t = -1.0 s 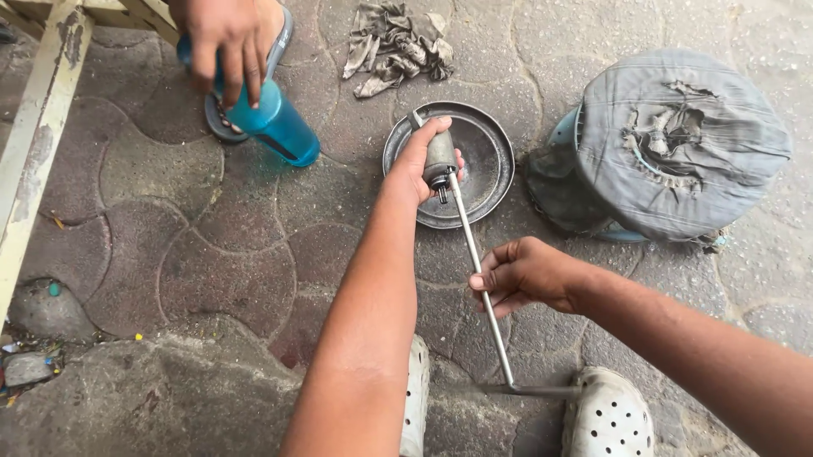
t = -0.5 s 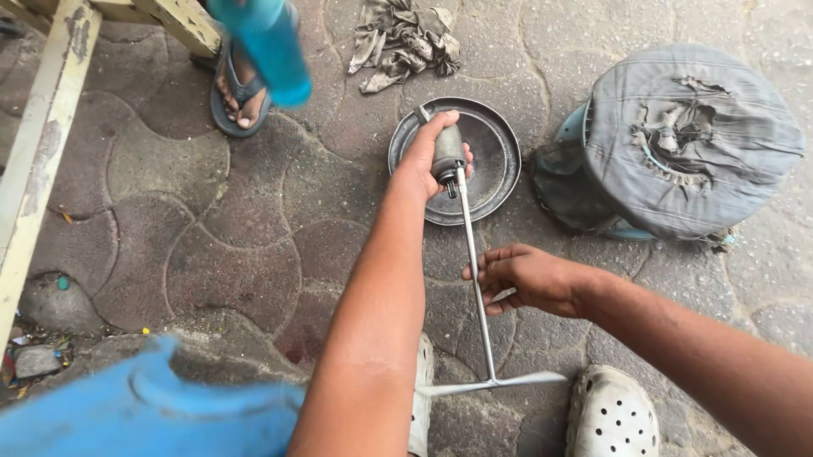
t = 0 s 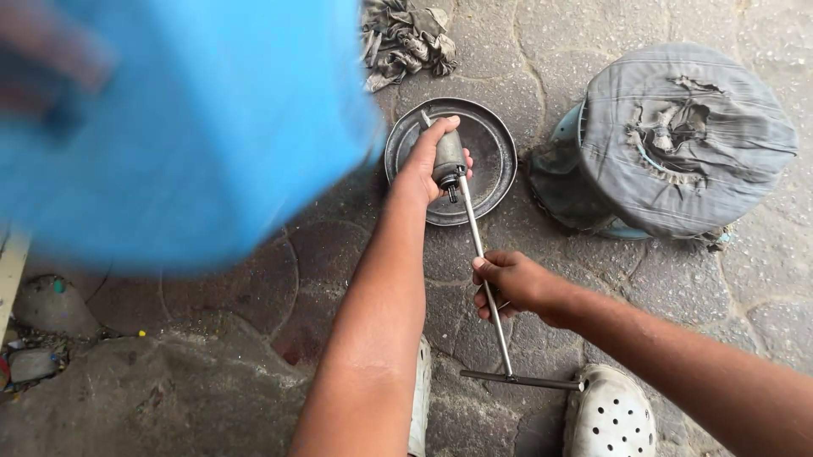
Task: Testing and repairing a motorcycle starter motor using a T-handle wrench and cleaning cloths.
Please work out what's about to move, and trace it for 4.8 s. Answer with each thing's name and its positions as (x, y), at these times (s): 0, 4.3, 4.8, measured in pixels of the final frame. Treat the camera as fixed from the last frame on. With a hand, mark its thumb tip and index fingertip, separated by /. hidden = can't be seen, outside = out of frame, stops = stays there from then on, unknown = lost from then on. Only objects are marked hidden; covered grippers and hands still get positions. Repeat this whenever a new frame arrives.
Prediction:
grey cylindrical starter motor: (447, 155) (479, 118) (452, 205)
steel T-handle wrench: (485, 279) (510, 253) (506, 318)
left hand: (455, 118)/(457, 135) (488, 50)/(496, 91) (449, 147)/(457, 175)

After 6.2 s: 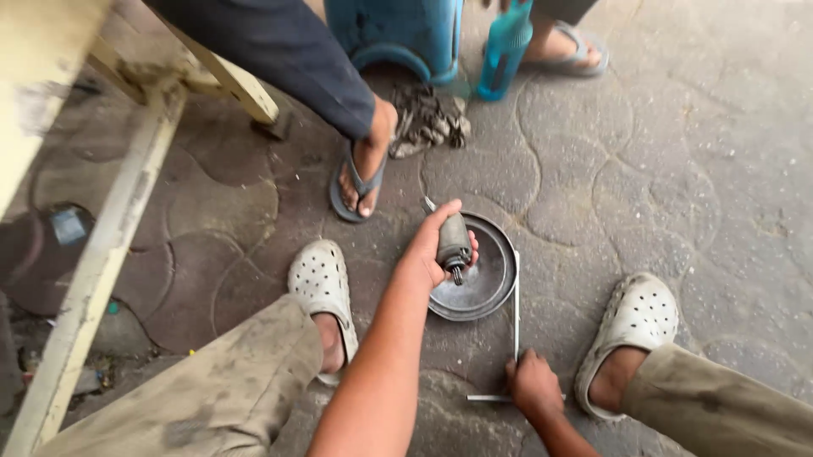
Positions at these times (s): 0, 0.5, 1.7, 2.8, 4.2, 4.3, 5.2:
steel T-handle wrench: (517, 328) (542, 363) (505, 374) (486, 364) (480, 367) (479, 366) (486, 367)
left hand: (453, 203)/(461, 224) (467, 203)/(475, 226) stops
right hand: (508, 358)/(523, 360) (563, 424)/(538, 405) (525, 413)/(488, 402) (488, 400)/(485, 398) (480, 381)/(468, 372) (480, 382)/(467, 376) (489, 389)/(482, 394)

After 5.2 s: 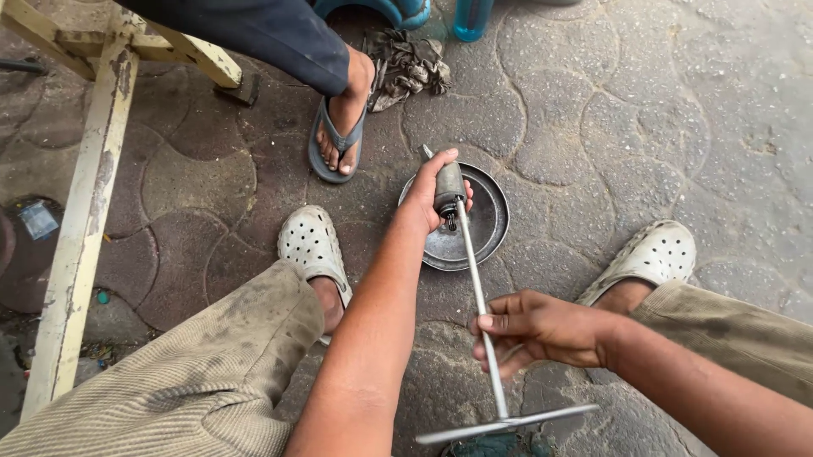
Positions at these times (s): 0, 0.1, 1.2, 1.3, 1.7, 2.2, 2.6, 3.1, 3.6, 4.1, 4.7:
right hand: (484, 328)/(478, 335) (478, 327)/(468, 325) (478, 328)/(461, 325) (477, 326)/(458, 328) (485, 335)/(476, 337) (479, 331)/(461, 336) (486, 329)/(463, 339) (478, 338)/(468, 335) (472, 342)/(465, 343) (478, 338)/(461, 334) (479, 329)/(473, 335)

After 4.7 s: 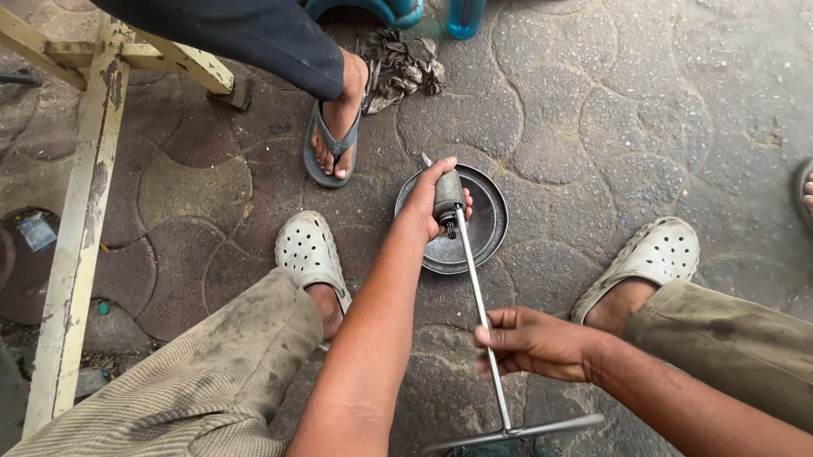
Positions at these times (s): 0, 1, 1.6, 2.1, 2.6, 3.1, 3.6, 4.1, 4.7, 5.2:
right hand: (483, 335)/(477, 341) (473, 327)/(454, 325) (478, 328)/(472, 336) (479, 311)/(464, 324) (489, 329)/(473, 331) (491, 331)/(482, 328) (488, 331)/(476, 335) (483, 330)/(482, 337) (482, 326)/(469, 327) (477, 316)/(498, 340)

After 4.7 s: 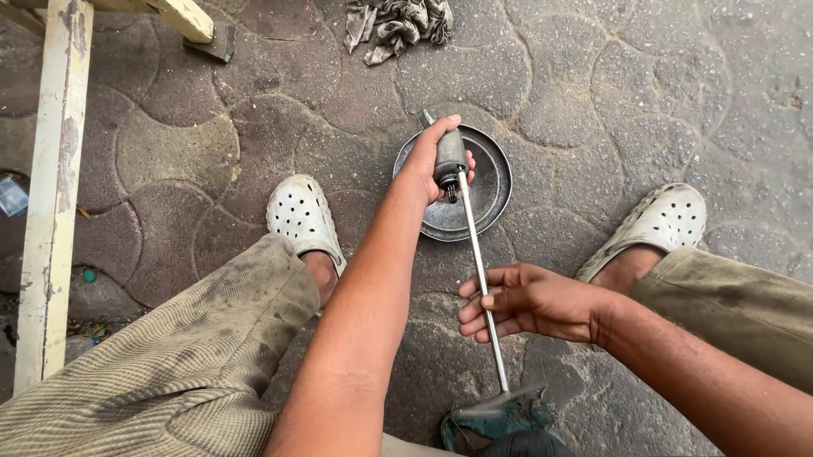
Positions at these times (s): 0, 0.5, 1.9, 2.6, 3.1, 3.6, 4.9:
grey cylindrical starter motor: (450, 156) (451, 159) (475, 176) (469, 187) (466, 192) (460, 169) (460, 177)
steel T-handle wrench: (483, 282) (495, 288) (581, 407) (519, 346) (520, 337) (517, 332) (518, 363)
left hand: (457, 117)/(460, 139) (459, 119)/(464, 141) (477, 130)/(485, 145) (471, 140)/(476, 164) (455, 127)/(482, 163) (437, 129)/(470, 147) (440, 128)/(469, 163)
right hand: (480, 294)/(466, 294) (476, 283)/(497, 308) outside/(575, 438) (520, 409)/(516, 400) (522, 411)/(523, 400) (520, 423)/(527, 407) (541, 426)/(524, 420)

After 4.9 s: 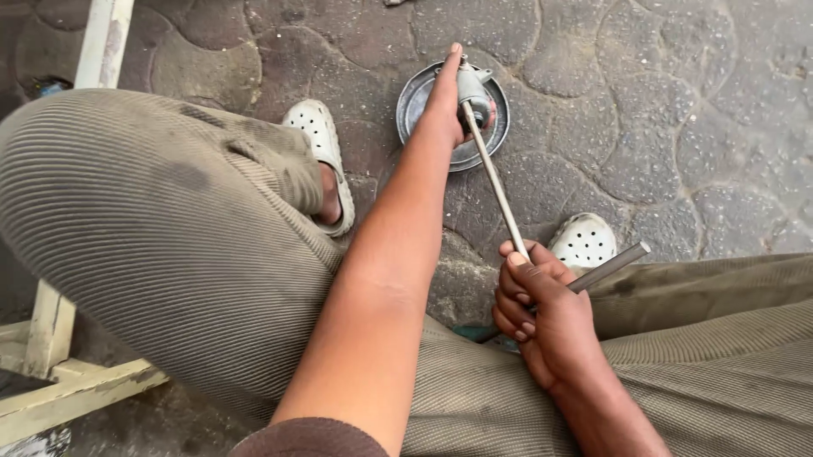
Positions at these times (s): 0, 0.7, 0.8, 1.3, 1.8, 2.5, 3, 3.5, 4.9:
grey cylindrical starter motor: (473, 94) (474, 86) (475, 87) (493, 122) (493, 119) (489, 105) (498, 85) (497, 90) (512, 4)
steel T-handle wrench: (500, 203) (491, 195) (491, 194) (496, 238) (497, 237) (497, 235) (507, 226) (497, 234) (499, 262)
left hand: (457, 42)/(482, 83) (464, 32)/(489, 65) (466, 36)/(489, 70) (490, 75)/(502, 109) (501, 68)/(505, 102) (487, 53)/(501, 90) (518, 62)/(521, 67) (517, 63)/(521, 73) (529, 53)/(526, 65)
right hand: (515, 255)/(502, 253) (498, 256)/(479, 253) (497, 259)/(478, 256) (487, 292)/(476, 275) (494, 297)/(482, 290) (483, 297)/(475, 294) (494, 294)/(483, 282) (488, 336)/(478, 305) (472, 347)/(493, 327)

